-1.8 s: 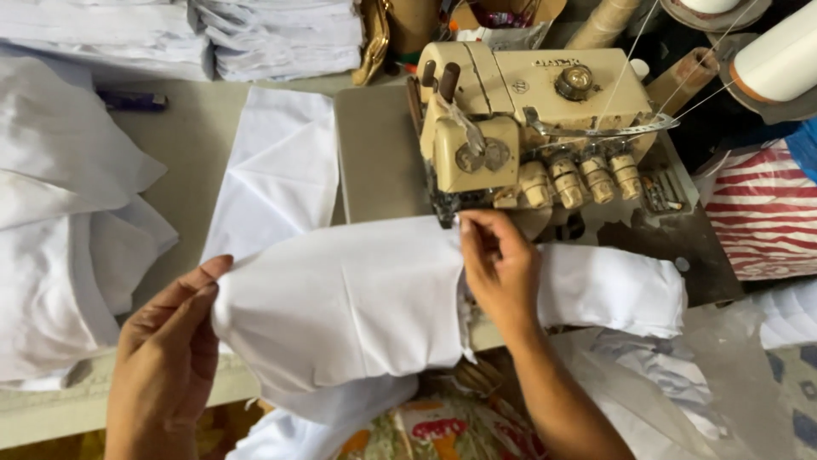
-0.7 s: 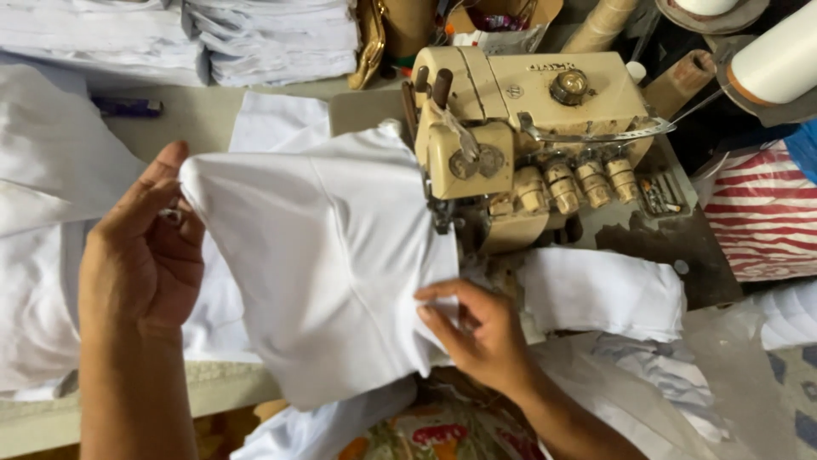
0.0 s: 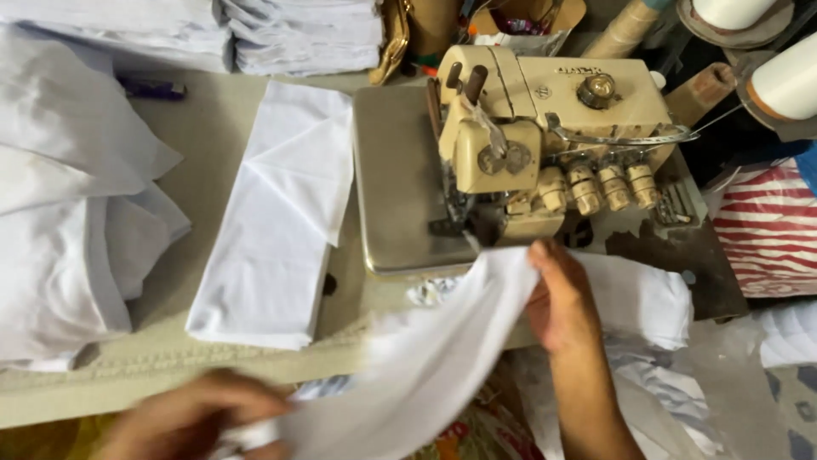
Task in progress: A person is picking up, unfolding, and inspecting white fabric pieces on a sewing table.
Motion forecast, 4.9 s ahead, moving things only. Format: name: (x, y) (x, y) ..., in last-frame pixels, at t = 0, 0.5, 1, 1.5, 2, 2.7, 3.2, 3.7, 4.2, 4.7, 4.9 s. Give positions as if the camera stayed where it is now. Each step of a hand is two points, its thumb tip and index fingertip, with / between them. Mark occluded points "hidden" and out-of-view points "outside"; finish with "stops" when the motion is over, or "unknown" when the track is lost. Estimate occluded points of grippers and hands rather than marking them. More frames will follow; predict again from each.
white fabric piece: (415, 364) (475, 359) (448, 324) (436, 329) (444, 321) (430, 302) (422, 270) (423, 250) (431, 310) (382, 293) (380, 276)
left hand: (323, 442)/(332, 400) (420, 400)/(413, 392) (372, 368)/(358, 323) (367, 342)/(376, 358) (408, 377)/(394, 372) (421, 207)/(413, 200) (437, 157)/(435, 132) (445, 311)/(446, 299) (296, 309)/(311, 266) (219, 326)/(254, 265) (231, 318)/(284, 282)
right hand: (540, 245)/(539, 248) (523, 298)/(522, 286) (499, 263)/(503, 256) (466, 348)/(473, 326) (391, 396)/(407, 345) (485, 308)/(483, 326) (495, 279)/(478, 280) (433, 315)/(433, 286) (525, 426)/(515, 399) (453, 403)/(463, 384) (442, 370)/(456, 352)

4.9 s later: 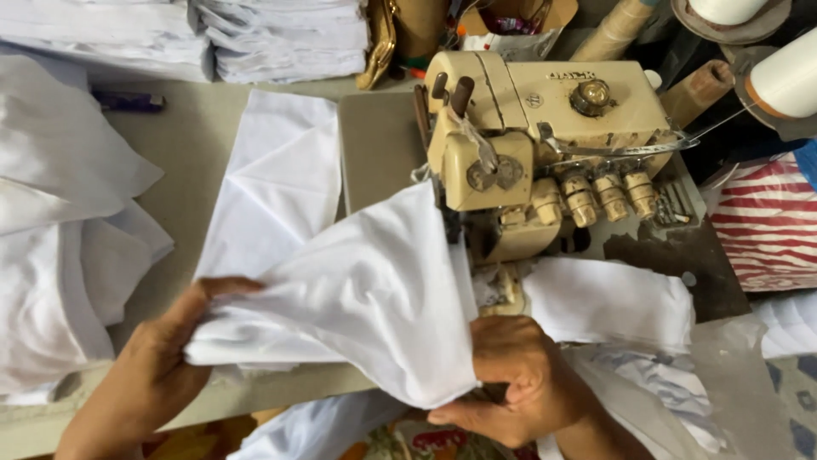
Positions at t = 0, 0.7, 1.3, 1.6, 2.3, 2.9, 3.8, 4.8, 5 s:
white fabric piece: (364, 300) (364, 287) (363, 290) (362, 277) (388, 381) outside outside stops
white fabric piece: (274, 198) (274, 198) (274, 198) (274, 198) (274, 198) (274, 198) (266, 226) (278, 229) (264, 232)
left hand: (209, 349)/(265, 308) (232, 359)/(225, 290) (216, 375)/(220, 337) (267, 379)/(261, 339) outside (232, 401)/(266, 360) (266, 378)/(228, 319) (123, 330)/(123, 320) (207, 366)/(169, 332)
right hand: (426, 409)/(441, 386) (423, 345)/(438, 326) (429, 349)/(451, 337) (411, 330)/(442, 307) (442, 352)/(408, 335) (378, 456)/(365, 424) (279, 335)/(284, 294) (292, 330)/(308, 299) (281, 329)/(296, 307)

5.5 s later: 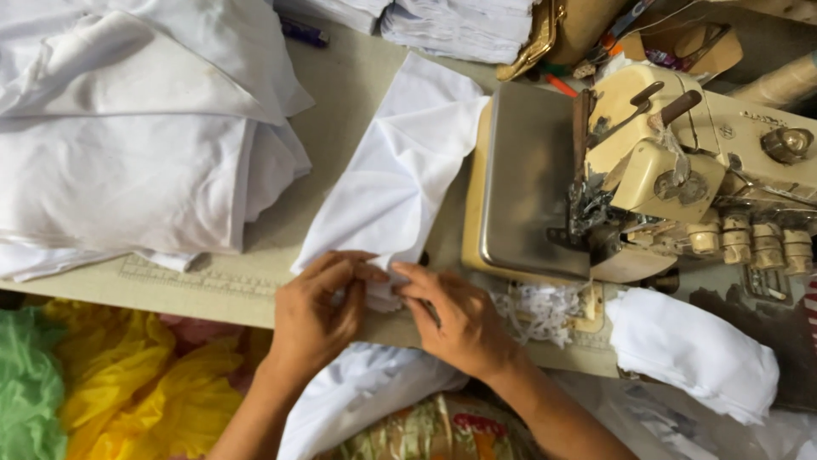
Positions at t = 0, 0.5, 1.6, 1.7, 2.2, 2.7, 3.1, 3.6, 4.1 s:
white fabric piece: (389, 179) (388, 178) (387, 212) (390, 213) (391, 208) (408, 198) (523, 240) (481, 346) (482, 345)
left hand: (358, 287)/(377, 278) (377, 282)/(381, 241) (343, 272)/(323, 241) (336, 251)/(332, 226) (314, 204)/(323, 213) (399, 272)/(379, 263) (370, 342)/(354, 338) (383, 375)/(365, 351) (371, 389)/(364, 353)
right hand: (406, 298)/(400, 270) (400, 286)/(398, 266) (462, 163)/(463, 161) (472, 162)/(472, 162) (486, 160)/(486, 158) (491, 162)/(486, 155) outside (728, 310)/(725, 295) (741, 358)/(738, 339)

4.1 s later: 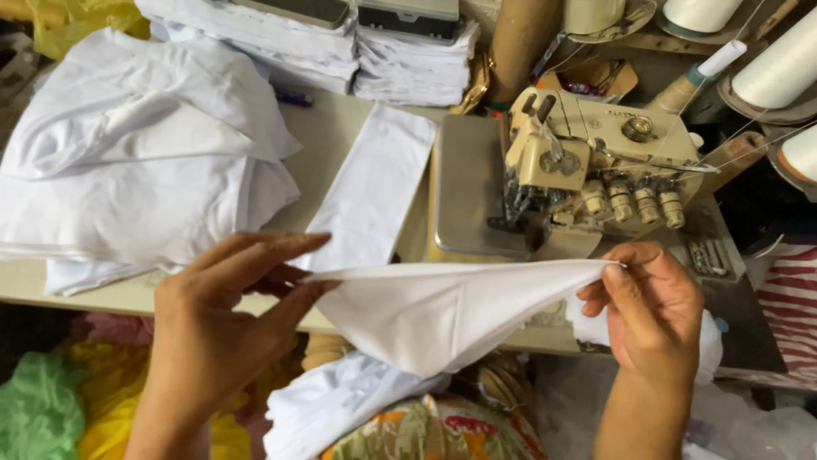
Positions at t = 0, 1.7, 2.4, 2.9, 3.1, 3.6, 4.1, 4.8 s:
white fabric piece: (440, 307) (434, 309) (425, 261) (420, 252) (421, 256) (430, 218) (400, 172) (535, 259)
left hand: (326, 280)/(318, 250) (218, 310)/(194, 310) (332, 217)/(344, 217) (329, 202)/(341, 199) (330, 197)/(341, 192) (337, 139)/(345, 129) (277, 158)/(277, 146) (507, 269)/(529, 243)
right hand: (613, 269)/(610, 257) (714, 334)/(704, 325) (529, 224)/(532, 224) (495, 284)/(516, 278) (481, 302)/(480, 296) (489, 284)/(485, 276) (483, 187)/(461, 169) (513, 271)/(530, 240)

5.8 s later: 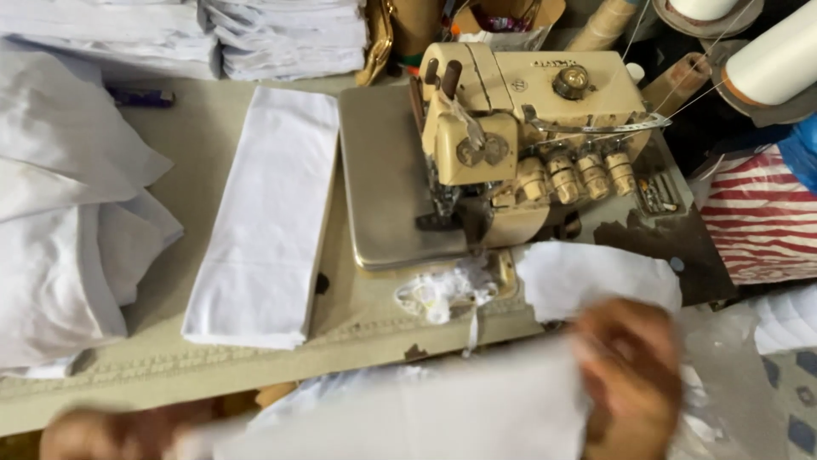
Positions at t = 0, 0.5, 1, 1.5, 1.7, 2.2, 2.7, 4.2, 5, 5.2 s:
white fabric piece: (421, 415) (355, 300) (349, 298) (347, 258) (336, 227) (371, 368) (435, 408) (408, 385) (395, 275) (397, 267)
left hand: (202, 378)/(180, 395) (226, 277)/(242, 256) (221, 256)/(237, 236) (206, 169)/(213, 137) (180, 168)/(186, 138) outside/(210, 430) (442, 456)/(425, 394) (304, 363)/(318, 360) (415, 167)/(414, 152) (407, 241)/(401, 219)
right hand: (555, 323)/(553, 323) (462, 221)/(462, 221) (433, 356)/(431, 356) (435, 308)/(431, 301) (421, 264)/(410, 214) (508, 268)/(514, 274) (457, 407)/(456, 394) (470, 400)/(469, 371) (480, 281)/(457, 292) (458, 295)/(458, 287)

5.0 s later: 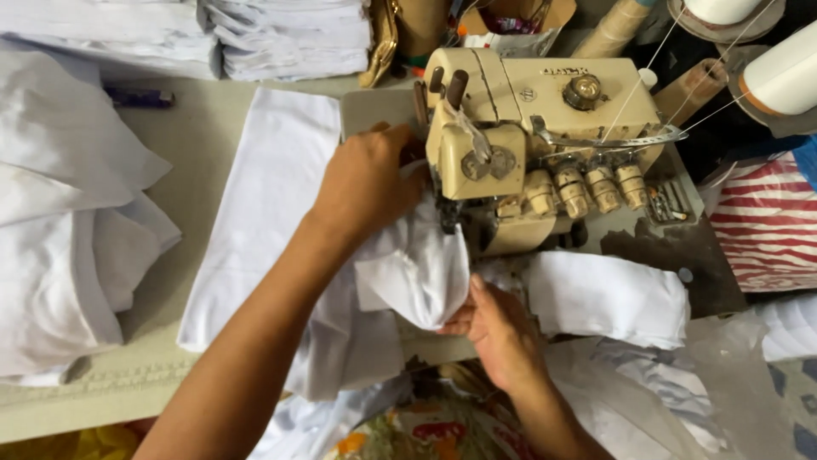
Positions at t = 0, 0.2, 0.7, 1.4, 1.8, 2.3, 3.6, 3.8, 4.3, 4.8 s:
white fabric piece: (396, 281) (398, 276) (399, 273) (404, 316) (394, 298) (391, 290) (371, 263) (353, 263) (414, 356) (294, 457)
left hand: (418, 171)/(417, 156) (408, 249)/(403, 226) (389, 288)/(391, 275) (331, 323)/(322, 278) (306, 349)/(322, 291) (328, 380)/(336, 314) (316, 377)/(302, 311) (350, 395)/(329, 341) (367, 430)/(376, 404) (256, 368)/(275, 339)
right hand: (483, 288)/(460, 299) (461, 301)/(461, 292) (470, 350)/(474, 325) (450, 459)/(450, 432) (428, 413)/(463, 401) (418, 375)/(451, 358) (400, 335)/(401, 273) (393, 302)/(353, 228) (472, 302)/(461, 288) (387, 393)/(407, 376)

